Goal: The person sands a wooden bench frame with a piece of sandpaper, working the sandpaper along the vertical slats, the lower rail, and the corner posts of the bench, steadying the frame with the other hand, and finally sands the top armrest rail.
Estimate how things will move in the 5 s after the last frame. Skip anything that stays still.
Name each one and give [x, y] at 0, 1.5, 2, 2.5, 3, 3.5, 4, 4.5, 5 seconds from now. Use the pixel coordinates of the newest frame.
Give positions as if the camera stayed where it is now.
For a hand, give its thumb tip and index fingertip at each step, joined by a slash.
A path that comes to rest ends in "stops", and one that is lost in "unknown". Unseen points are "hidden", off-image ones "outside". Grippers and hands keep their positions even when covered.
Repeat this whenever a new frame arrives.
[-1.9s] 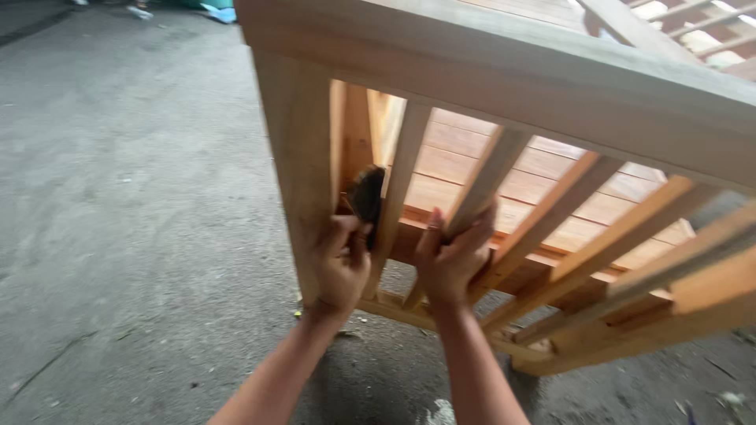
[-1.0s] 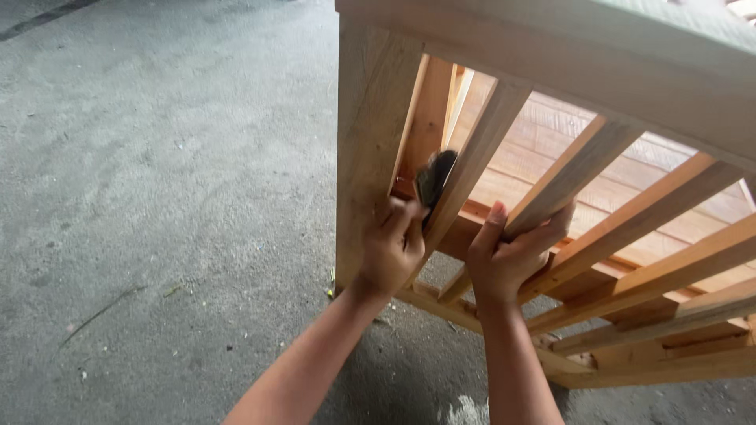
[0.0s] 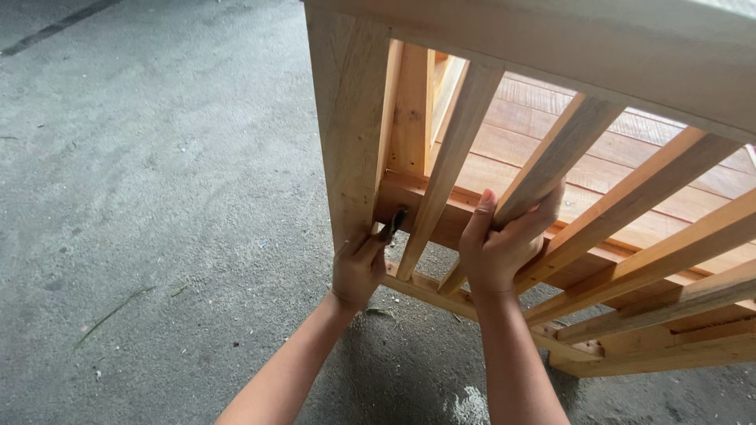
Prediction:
dark folded sandpaper: [393, 224] [409, 203] [409, 180] [459, 240] [469, 228] [456, 215] [451, 224] [460, 215] [440, 245]
left hand: [383, 236]/[391, 227] [390, 228]/[399, 214] [389, 220]/[399, 206] [439, 272]/[432, 257] [430, 261]/[449, 239] [442, 189]/[445, 142] [448, 199]/[438, 151] [461, 172]/[452, 131] [431, 181]/[439, 144]
right hand: [490, 195]/[554, 181] [488, 194]/[552, 181] [486, 196]/[551, 180] [447, 263]/[487, 241] [462, 246]/[473, 239] [442, 229]/[452, 227] [454, 235]/[454, 235] [456, 238]/[460, 233] [444, 257]/[447, 245]

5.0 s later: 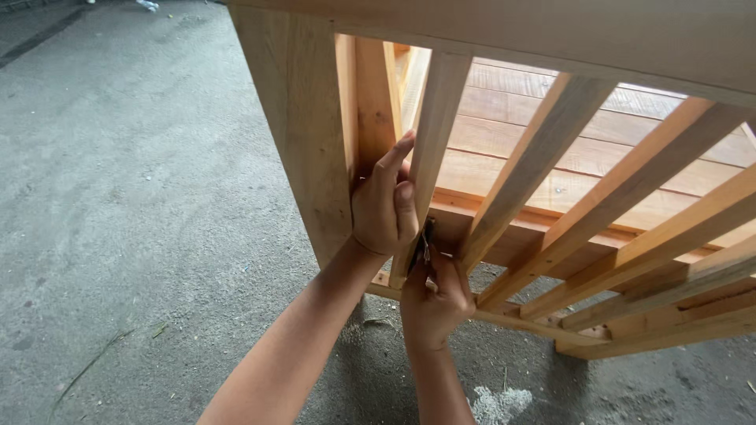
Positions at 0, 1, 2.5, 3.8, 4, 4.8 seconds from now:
dark folded sandpaper: [424, 242] [422, 244] [443, 194] [431, 231] [453, 202] [427, 218]
left hand: [404, 177]/[407, 137] [406, 171]/[410, 134] [411, 170]/[415, 142] [414, 163]/[419, 137] [415, 167]/[421, 142] [442, 252]/[439, 231]
right hand: [430, 254]/[431, 241] [426, 244]/[428, 234] [443, 221]/[443, 206] [438, 240]/[438, 226] [449, 238]/[448, 225] [460, 253]/[443, 230]

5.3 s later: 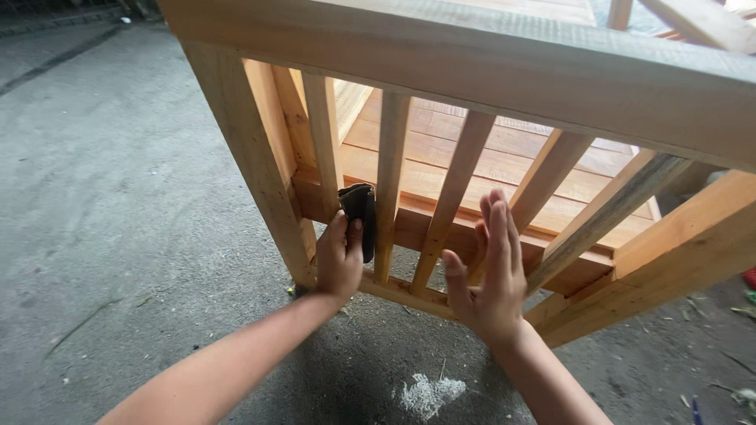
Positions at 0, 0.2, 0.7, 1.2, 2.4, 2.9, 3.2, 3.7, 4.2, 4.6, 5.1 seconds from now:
dark folded sandpaper: [359, 215] [345, 214] [330, 224] [334, 210] [336, 216] [339, 176] [351, 220] [353, 183] [343, 153] [338, 135] [345, 163]
left hand: [358, 218]/[358, 221] [355, 220]/[337, 212] [336, 232]/[326, 238] [344, 230]/[344, 238] [347, 236]/[345, 249] [353, 216]/[351, 229] [359, 236]/[357, 235] [362, 209]/[361, 215] [356, 195]/[351, 205] [350, 173]/[347, 183] [352, 196]/[352, 195]
right hand: [454, 245]/[500, 202] [403, 213]/[468, 171] [404, 204]/[440, 172] [405, 208]/[443, 176] [403, 200]/[436, 169] [412, 196]/[443, 169] [413, 192]/[444, 164] [415, 189]/[444, 164] [414, 194]/[441, 162] [415, 189]/[439, 158] [418, 188]/[444, 158]

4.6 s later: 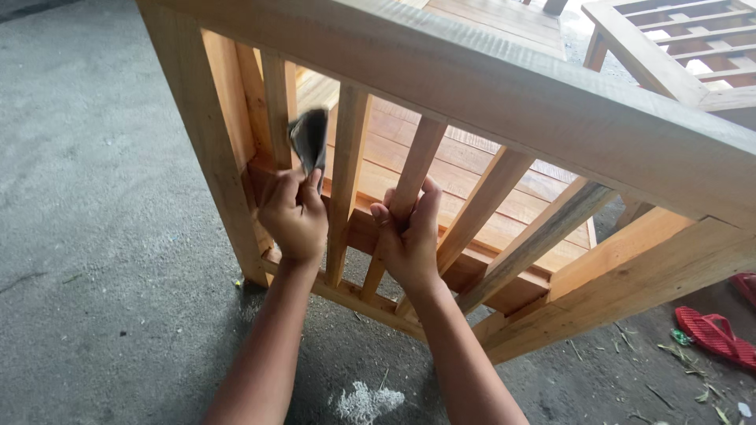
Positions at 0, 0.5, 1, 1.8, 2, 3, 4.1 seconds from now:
dark folded sandpaper: [310, 141] [314, 169] [318, 206] [326, 207] [324, 180] [395, 195] [382, 247]
left hand: [316, 180]/[312, 189] [316, 203]/[316, 202] [319, 221]/[317, 223] [323, 225]/[324, 229] [325, 206]/[322, 213] [384, 232]/[382, 224] [376, 254]/[378, 255]
right hand: [378, 205]/[404, 178] [381, 204]/[409, 179] [381, 200]/[411, 179] [439, 266]/[449, 251] [465, 259]/[500, 246] [444, 247]/[493, 207] [456, 245]/[499, 213]

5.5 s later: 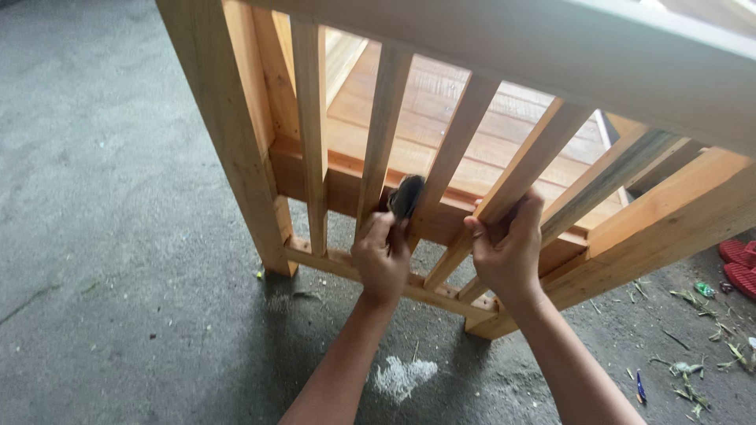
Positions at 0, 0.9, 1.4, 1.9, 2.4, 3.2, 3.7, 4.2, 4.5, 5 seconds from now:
dark folded sandpaper: [405, 197] [411, 219] [426, 192] [406, 239] [395, 244] [396, 239] [394, 240] [400, 229] stops
left hand: [400, 220]/[399, 219] [418, 251]/[415, 237] [401, 156]/[389, 127] [400, 187]/[409, 165] [400, 186]/[409, 155] [398, 179]/[407, 144] [397, 179]/[407, 143] [396, 184]/[406, 150] stops
right hand: [472, 217]/[508, 188] [410, 240]/[423, 204] [424, 211]/[430, 201] [406, 251]/[410, 244] [401, 241]/[403, 239] [398, 242]/[398, 239] [399, 244]/[401, 238] [404, 240]/[411, 224] [404, 240]/[412, 225] [403, 241]/[410, 233]

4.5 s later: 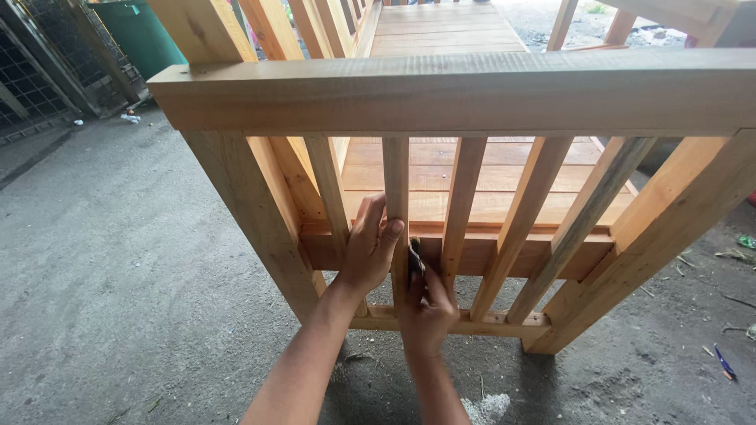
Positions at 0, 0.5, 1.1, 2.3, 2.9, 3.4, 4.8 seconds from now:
left hand: [398, 221]/[401, 194] [394, 221]/[399, 192] [394, 219]/[400, 192] [403, 214]/[407, 203] [401, 216]/[408, 204] stops
right hand: [422, 270]/[425, 254] [421, 271]/[425, 261] [419, 270]/[420, 253] [422, 280]/[424, 272] [415, 265]/[419, 249] [416, 279]/[422, 263] [417, 270]/[419, 266]

